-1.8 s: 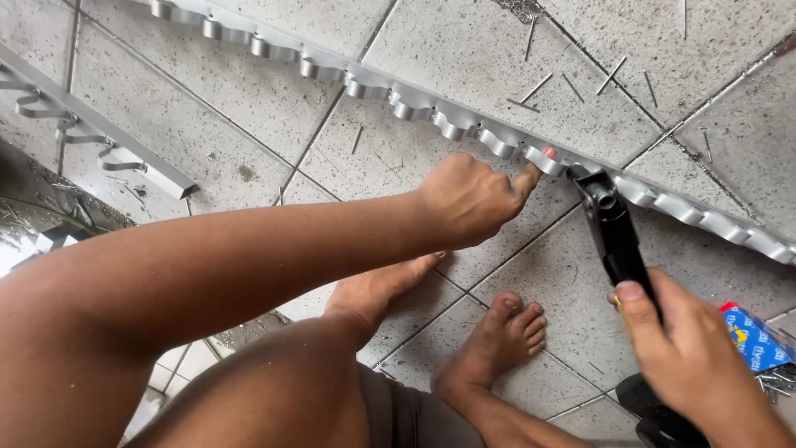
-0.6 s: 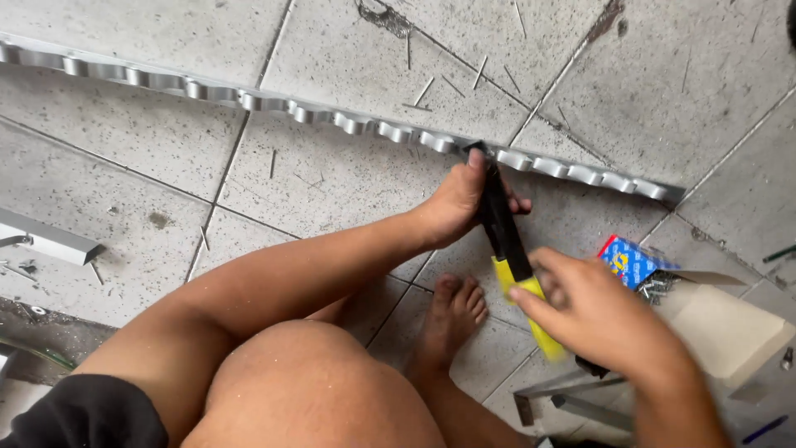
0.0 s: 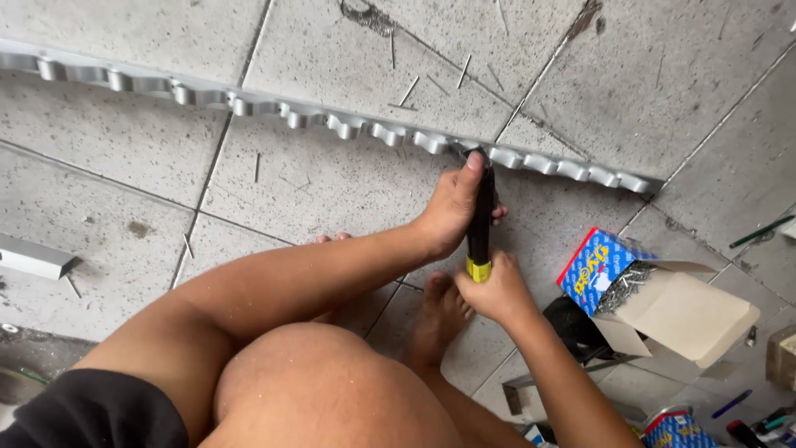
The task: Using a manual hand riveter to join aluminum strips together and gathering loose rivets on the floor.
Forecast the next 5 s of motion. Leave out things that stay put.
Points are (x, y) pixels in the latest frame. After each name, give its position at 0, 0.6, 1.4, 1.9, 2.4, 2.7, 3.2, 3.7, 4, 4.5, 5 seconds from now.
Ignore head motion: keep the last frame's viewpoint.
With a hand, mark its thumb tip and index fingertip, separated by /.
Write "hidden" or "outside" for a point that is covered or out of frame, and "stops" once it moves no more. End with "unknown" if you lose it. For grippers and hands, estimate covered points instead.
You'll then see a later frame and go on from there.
black hand riveter with yellow grips: (480, 227) (487, 231) (487, 225) (572, 269) (492, 300) (491, 294) (491, 293) (495, 283) (545, 218) (521, 233) (487, 229)
long aluminum strip with wavy band: (280, 109) (288, 115) (293, 121) (281, 111) stops
silver blind rivet: hidden hidden hidden hidden hidden (634, 273) (611, 259) (528, 239) (565, 173) (450, 149) hidden
left hand: (475, 149)/(492, 201) (496, 159)/(496, 194) (498, 152)/(501, 194) (565, 299)/(585, 249) (458, 313)/(469, 292) (464, 285)/(471, 280) (473, 284)/(480, 271) (475, 279)/(477, 270) (514, 201)/(519, 195) (558, 230)/(537, 214) (497, 213)/(480, 215)
right hand: (464, 276)/(480, 278) (472, 280)/(483, 273) (470, 262)/(482, 270) (559, 361)/(539, 335) (630, 278)/(637, 268) (641, 296)/(641, 277) (590, 287)/(613, 247) (543, 312)/(545, 216) (480, 260)/(493, 255) (499, 325)/(481, 267) (482, 284)/(493, 277)

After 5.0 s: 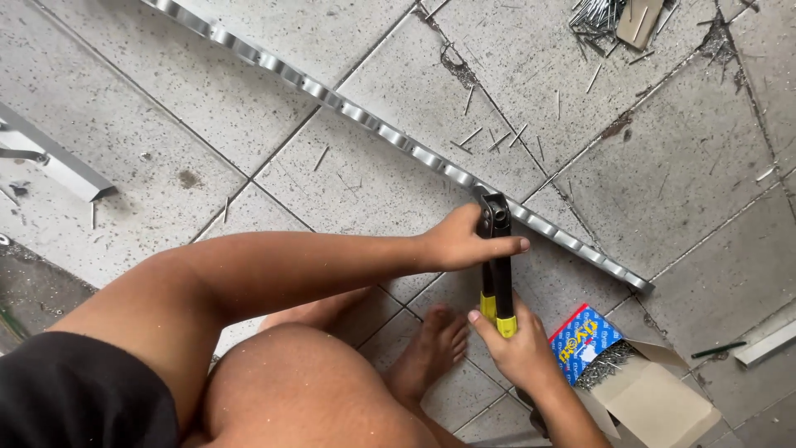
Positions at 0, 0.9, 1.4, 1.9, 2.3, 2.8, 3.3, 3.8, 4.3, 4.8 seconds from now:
black hand riveter with yellow grips: (498, 264) (515, 256) (510, 248) (506, 259) (507, 281) (510, 281) (499, 267) (510, 281) (514, 279) (520, 275)
long aluminum strip with wavy band: (354, 112) (339, 120) (349, 110) (363, 103) (359, 126) (356, 118) (353, 111) (362, 116) (357, 116) (352, 109)
left hand: (519, 247)/(497, 249) (509, 224)/(480, 257) (536, 230)/(504, 242) (533, 202)/(517, 238) (531, 234)/(519, 256) (529, 237)/(513, 256) (533, 214)/(520, 252) (538, 231)/(521, 261) (530, 224)/(518, 265) (537, 218)/(519, 255)
right hand: (476, 315)/(485, 313) (525, 310)/(557, 293) (493, 293)/(507, 298) (495, 316)/(506, 317) (506, 360)/(519, 361) (516, 373)/(531, 384) (465, 301)/(482, 315) (462, 340)/(487, 336) (497, 365)/(505, 350) (517, 363)/(511, 334)

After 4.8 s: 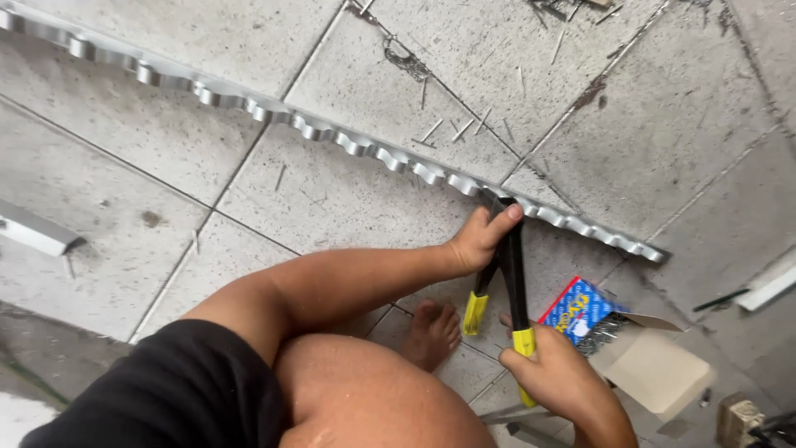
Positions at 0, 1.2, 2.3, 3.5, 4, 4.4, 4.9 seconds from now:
black hand riveter with yellow grips: (506, 268) (493, 268) (509, 253) (453, 340) (453, 356) (452, 355) (503, 307)
silver blind rivet: hidden hidden hidden hidden (538, 319) (539, 319) (496, 193)
left hand: (516, 210)/(504, 247) (529, 225)/(507, 250) (570, 218)/(543, 238) (428, 365)/(446, 326) (427, 383)/(443, 346) (418, 381)/(444, 343) (557, 316)/(525, 291)
right hand: (513, 357)/(505, 325) (455, 322)/(472, 309) (471, 283)/(483, 294) (576, 329)/(585, 309) (541, 337)/(531, 321) (543, 334)/(533, 317) (489, 402)/(468, 311)

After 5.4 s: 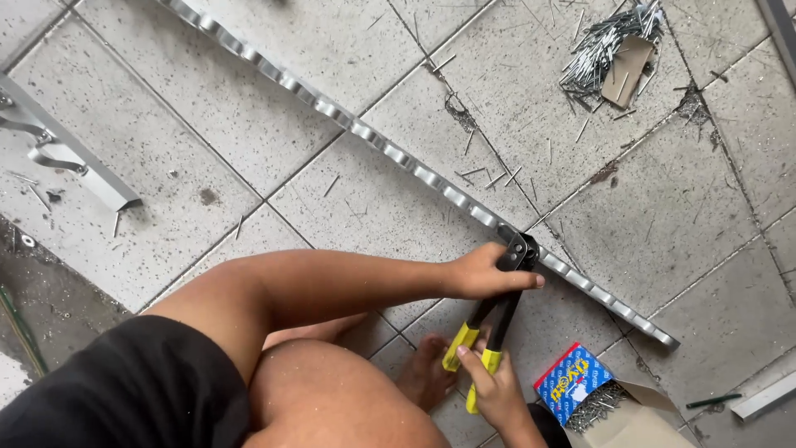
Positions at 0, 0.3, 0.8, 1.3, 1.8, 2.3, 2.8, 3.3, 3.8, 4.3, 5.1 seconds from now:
black hand riveter with yellow grips: (501, 305) (516, 308) (519, 305) (514, 312) (510, 305) (499, 309) (499, 315) (496, 310) (522, 313) (495, 302) (509, 313)
long aluminum strip with wavy band: (379, 142) (383, 144) (378, 141) (387, 146) (395, 144) (390, 149) (388, 151) (389, 153) (403, 169) (385, 150) (396, 159)
left hand: (534, 282)/(518, 287) (532, 269)/(506, 297) (536, 262)/(506, 289) (523, 289)/(513, 293) (540, 266)/(527, 293) (539, 254)/(516, 285) (552, 251)/(514, 269) (545, 259)/(513, 276) (540, 256)/(528, 279) (539, 252)/(517, 275) (544, 260)/(525, 286)
right hand: (468, 356)/(469, 350) (490, 355)/(514, 351) (499, 355)/(502, 346) (514, 388)/(518, 378) (496, 363)/(503, 360) (472, 355)/(477, 367) (464, 359)/(471, 353) (469, 354)/(481, 363) (522, 392)/(523, 395) (446, 327)/(462, 336) (473, 371)/(469, 350)

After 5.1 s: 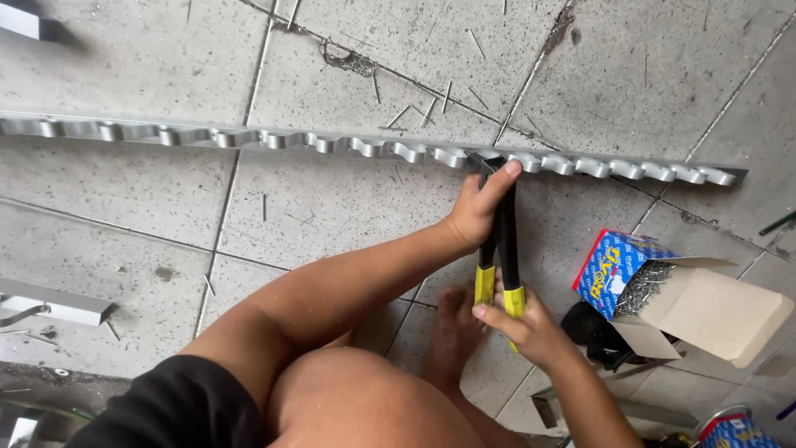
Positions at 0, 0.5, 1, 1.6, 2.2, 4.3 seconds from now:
black hand riveter with yellow grips: (500, 239) (498, 235) (627, 207) (519, 286) (498, 293) (475, 261)
long aluminum strip with wavy band: (289, 139) (279, 144) (221, 167) stops
left hand: (512, 167)/(507, 202) (518, 175)/(512, 208) (697, 197)/(635, 173) (440, 259)/(433, 218) (236, 208)/(221, 201) (116, 278)/(116, 284)
right hand: (484, 313)/(479, 289) (473, 272)/(489, 290) (592, 327)/(563, 287) (509, 295)/(505, 309) (496, 290)/(506, 305) (445, 155)/(443, 91)

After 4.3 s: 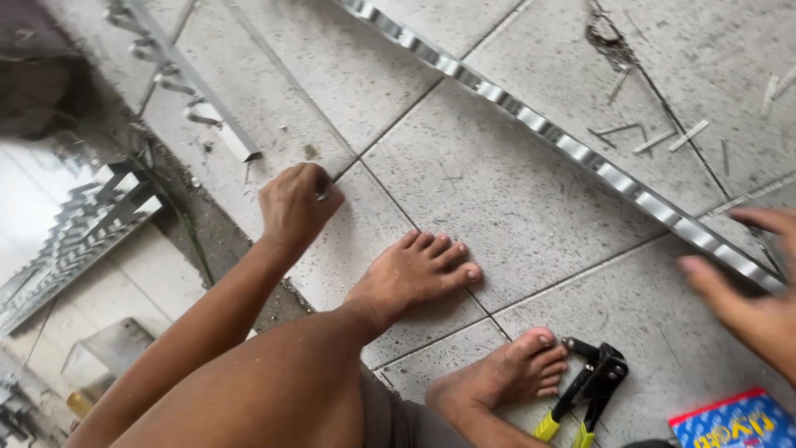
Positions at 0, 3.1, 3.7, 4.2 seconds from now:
left hand: (323, 182)/(322, 186) (726, 50)/outside outside outside
right hand: (672, 271)/(724, 208) outside (709, 141)/(732, 65) (707, 143)/(735, 74)

